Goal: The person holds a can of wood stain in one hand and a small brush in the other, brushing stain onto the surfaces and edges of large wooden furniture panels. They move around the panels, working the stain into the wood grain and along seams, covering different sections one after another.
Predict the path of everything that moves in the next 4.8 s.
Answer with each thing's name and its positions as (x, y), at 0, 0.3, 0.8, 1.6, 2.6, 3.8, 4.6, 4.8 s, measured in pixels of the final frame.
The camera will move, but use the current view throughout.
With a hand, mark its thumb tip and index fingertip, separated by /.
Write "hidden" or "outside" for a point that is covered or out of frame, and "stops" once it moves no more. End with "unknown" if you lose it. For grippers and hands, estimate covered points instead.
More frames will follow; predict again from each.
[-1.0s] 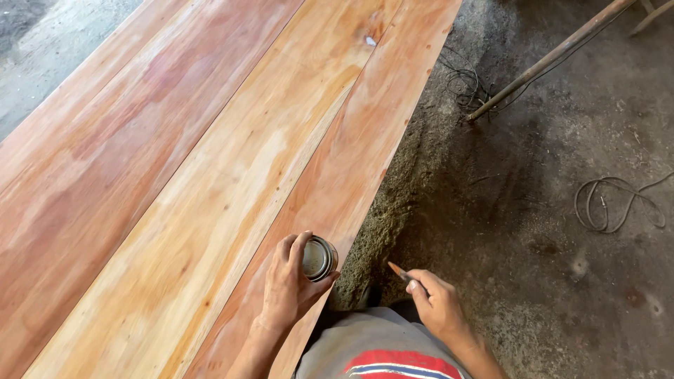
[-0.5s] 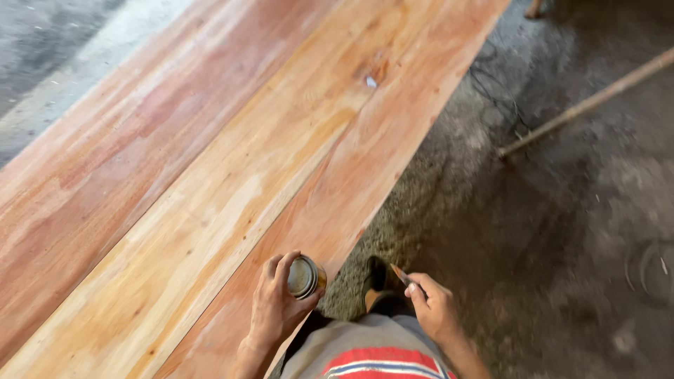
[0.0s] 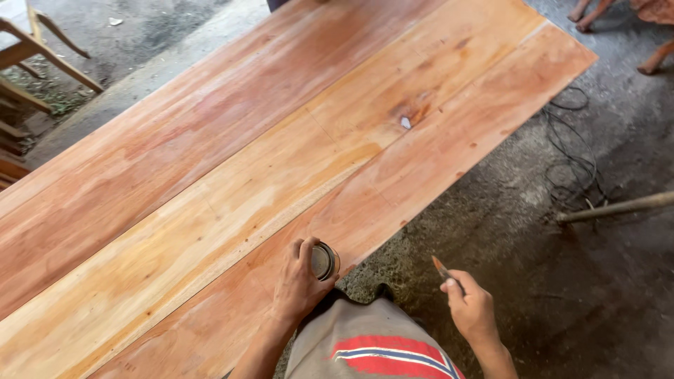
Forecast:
small yellow tin can: (323, 261) (323, 258) (290, 290) (284, 294) (149, 254) (135, 258) stops
small pointed blade-like applicator: (444, 273) (437, 273) (417, 268) (399, 274) (352, 236) (158, 144) (162, 144) (159, 153)
left hand: (334, 276)/(315, 240) (340, 270)/(316, 238) (306, 298)/(279, 272) (303, 296)/(272, 278) (154, 241)/(131, 247) (141, 240)/(119, 246) stops
right hand: (450, 280)/(446, 274) (445, 280)/(442, 274) (425, 276)/(422, 268) (406, 279)/(403, 271) (355, 237)/(350, 229) (149, 140)/(140, 141) (145, 144)/(147, 144) (141, 145)/(141, 145)

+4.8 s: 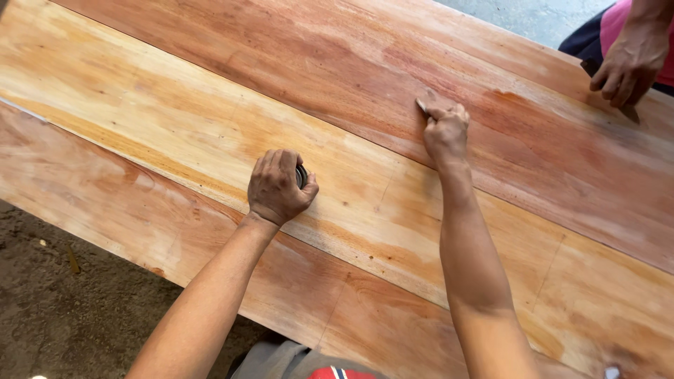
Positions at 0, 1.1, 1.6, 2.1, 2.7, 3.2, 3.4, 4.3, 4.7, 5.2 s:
small yellow tin can: (299, 176) (302, 172) (198, 266) (142, 258) (133, 261) (134, 260) (154, 263) (125, 236) (110, 239) (121, 232)
small pointed blade-like applicator: (423, 107) (398, 325) (358, 364) (257, 286) (231, 276) (246, 277) (246, 280) (279, 290) (257, 292) (265, 301)
left hand: (319, 165)/(304, 150) (326, 170)/(307, 148) (209, 276)/(194, 237) (160, 260)/(133, 237) (153, 261)/(126, 240) (155, 263)/(130, 240) (169, 268)/(148, 242) (147, 247)/(119, 218) (134, 244)/(100, 220) (143, 228)/(111, 212)
right hand: (425, 85)/(423, 79) (404, 341)/(402, 326) outside/(361, 368) (263, 296)/(260, 283) (239, 288)/(232, 272) (252, 289)/(244, 279) (259, 291)/(254, 280) (283, 300)/(280, 289) (264, 303)/(263, 293) (271, 308)/(270, 297)

